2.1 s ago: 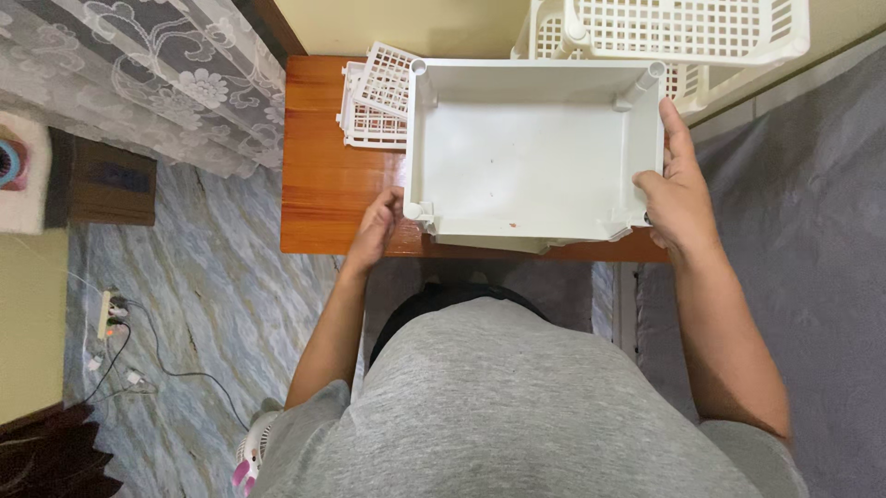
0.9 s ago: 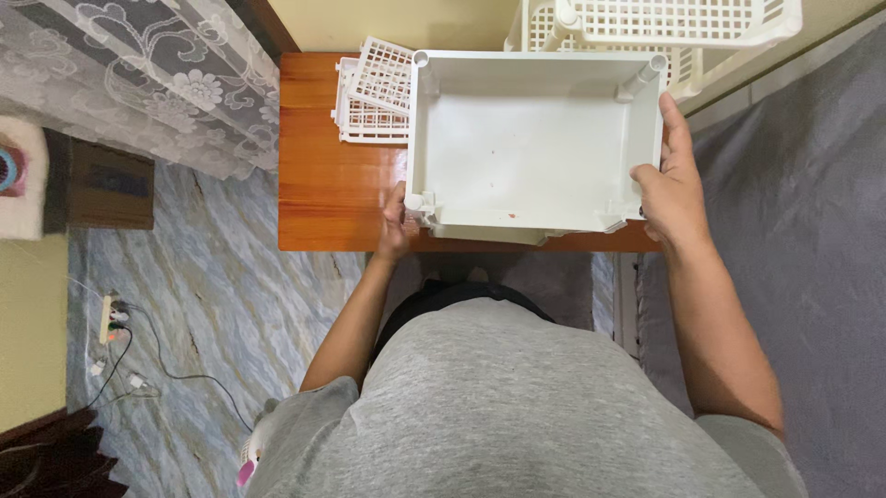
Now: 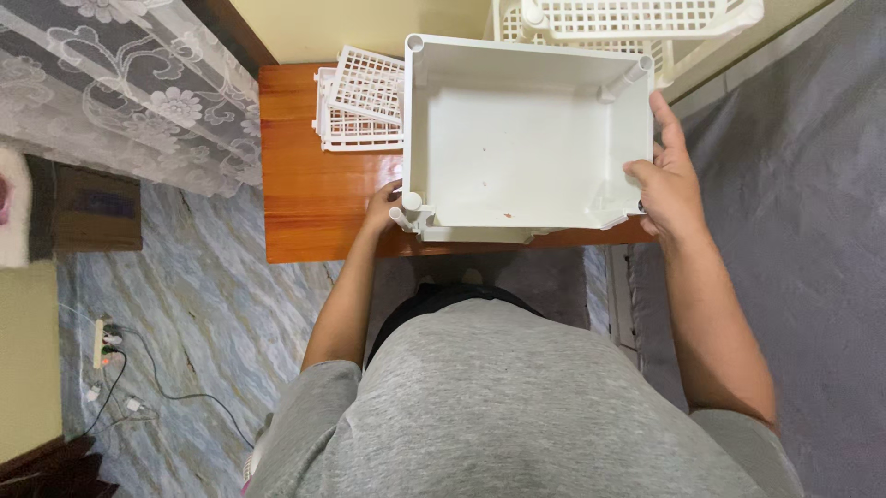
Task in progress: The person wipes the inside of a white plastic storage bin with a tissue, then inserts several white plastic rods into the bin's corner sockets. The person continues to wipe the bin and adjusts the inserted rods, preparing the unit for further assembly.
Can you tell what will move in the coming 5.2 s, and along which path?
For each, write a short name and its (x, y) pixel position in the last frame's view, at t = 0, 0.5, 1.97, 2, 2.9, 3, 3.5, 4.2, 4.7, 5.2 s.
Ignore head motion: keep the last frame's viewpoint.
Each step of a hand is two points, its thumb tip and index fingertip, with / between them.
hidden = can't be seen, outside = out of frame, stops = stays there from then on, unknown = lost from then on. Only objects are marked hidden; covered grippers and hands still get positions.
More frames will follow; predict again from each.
white plastic two-tier bin rack with rods: (526, 140) (524, 144) (508, 146) (508, 146) (502, 147) (500, 147) (493, 145) stops
left hand: (413, 191)/(408, 175) (410, 197)/(404, 184) (370, 178)/(396, 189) (372, 180)/(395, 192) (389, 195)/(388, 201) stops
right hand: (627, 169)/(655, 97) (625, 172)/(653, 101) (614, 165)/(636, 91) (612, 165)/(635, 92) (602, 167)/(608, 116) (597, 168)/(604, 115) (592, 175)/(607, 111) (589, 171)/(599, 117) (587, 171)/(595, 122) (589, 177)/(598, 126)

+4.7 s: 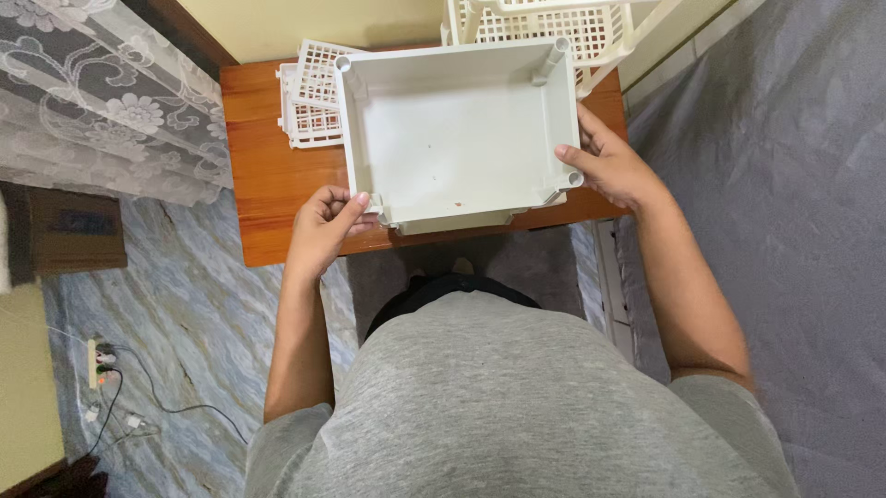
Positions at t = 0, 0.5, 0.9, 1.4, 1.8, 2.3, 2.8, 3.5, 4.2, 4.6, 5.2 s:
right hand: (557, 150)/(562, 98) (560, 156)/(565, 102) (557, 161)/(567, 105) (560, 167)/(566, 128) (568, 172)/(569, 182) (570, 170)/(575, 179) (570, 169)/(572, 178) stops

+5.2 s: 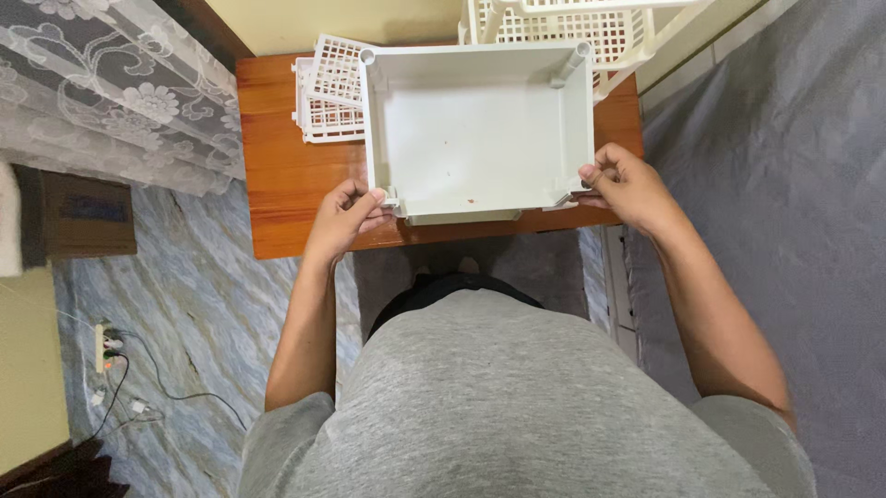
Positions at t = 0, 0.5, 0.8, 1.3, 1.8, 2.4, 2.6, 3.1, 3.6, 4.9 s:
white plastic two-tier bin rack with rods: (478, 133) (475, 134) (477, 137) (472, 131) (470, 135) (464, 136) (442, 137) (392, 153) (372, 164) (375, 188)
left hand: (376, 191)/(376, 198) (376, 197)/(378, 202) (346, 141)/(357, 160) (358, 82)/(366, 69) (375, 102)/(381, 84) (374, 87)/(384, 78) (373, 77)/(384, 68) (384, 77)/(388, 61) (401, 102)/(405, 82) (427, 132)/(427, 113)
right hand: (583, 167)/(587, 175) (585, 165)/(589, 173) (581, 162)/(593, 165) (472, 67)/(483, 59) (394, 62)/(382, 48) (429, 52)/(383, 30) (441, 50)/(404, 15) (457, 68)/(438, 31) (469, 82)/(453, 55) (489, 103)/(462, 102)

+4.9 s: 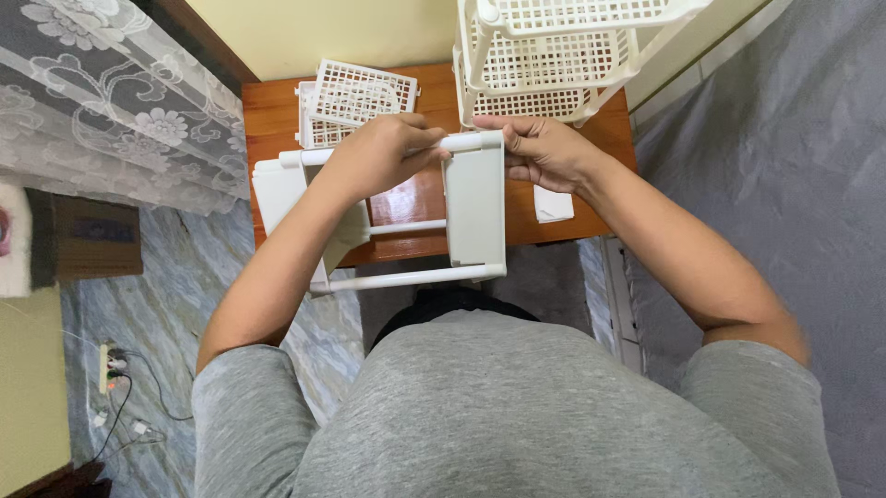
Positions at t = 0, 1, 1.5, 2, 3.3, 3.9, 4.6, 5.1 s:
white plastic two-tier bin rack with rods: (392, 210) (384, 218) (374, 212) (372, 207) (352, 207) (347, 206) (357, 170) (363, 172)
left hand: (444, 156)/(443, 137) (424, 181)/(426, 158) (426, 198)/(426, 175) (432, 196)/(428, 171) (419, 197)/(403, 179) (410, 222)/(406, 188) (365, 171)/(353, 147) (311, 81)/(296, 63)
right hand: (503, 127)/(476, 124) (487, 122)/(470, 125) (459, 121)/(440, 132) (479, 105)/(442, 126) (453, 102)/(425, 123) (438, 131)/(425, 145) (451, 152)/(438, 136) (468, 175)/(458, 154)

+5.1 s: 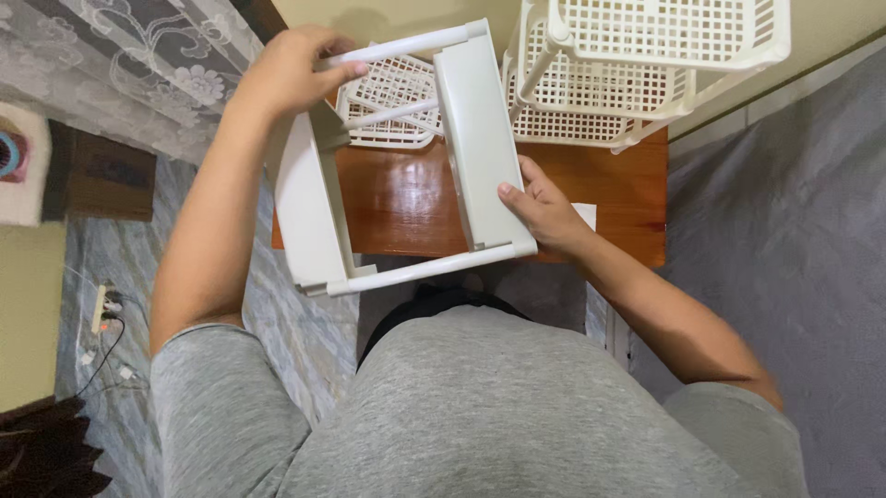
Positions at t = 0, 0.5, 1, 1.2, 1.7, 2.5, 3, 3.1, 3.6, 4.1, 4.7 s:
white plastic two-tier bin rack with rods: (399, 166) (414, 179) (423, 177) (421, 185) (424, 184) (418, 188) (410, 168) (407, 161) (410, 188) (424, 206) (423, 204)
left hand: (365, 70)/(351, 50) (382, 87)/(348, 87) (421, 163)/(385, 153) (423, 186)/(391, 173) (438, 211)/(411, 199) (446, 217)/(415, 206) (439, 231)/(408, 218) (435, 234)/(407, 217) (424, 154)/(409, 108) (415, 167)/(382, 166) (427, 211)/(387, 202)
right hand: (502, 185)/(493, 163) (508, 213)/(498, 187) (582, 91)/(497, 121) (574, 92)/(495, 125) (560, 101)/(493, 134) (551, 117)/(498, 131) (512, 135)/(484, 146) (509, 144)/(483, 151) (501, 196)/(489, 208) (563, 175)/(502, 181) (574, 111)/(500, 163)

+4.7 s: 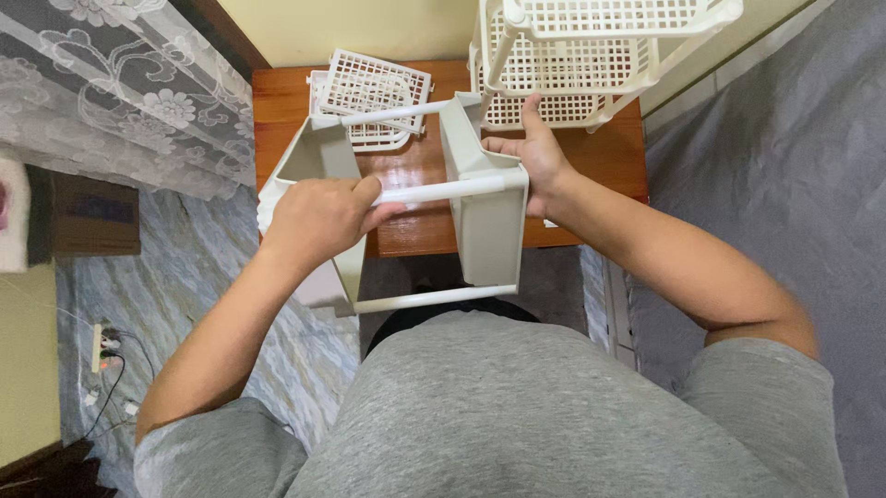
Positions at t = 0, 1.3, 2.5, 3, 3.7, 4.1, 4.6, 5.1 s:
white plastic two-tier bin rack with rods: (397, 202) (383, 194) (378, 171) (392, 186) (406, 179) (413, 182) (414, 182) (407, 168)
left hand: (400, 209)/(359, 204) (406, 226)/(363, 216) (318, 105)/(304, 98) (348, 147)/(316, 137) (378, 192)/(361, 175) (398, 213)/(363, 206) (395, 217)/(368, 205) (384, 220)/(349, 211)
right hand: (539, 90)/(471, 151) (457, 173)/(446, 174) (474, 243)/(467, 235) (486, 262)/(488, 257) (588, 89)/(512, 123) (567, 87)/(485, 123) (561, 85)/(481, 114) (547, 111)/(517, 119)

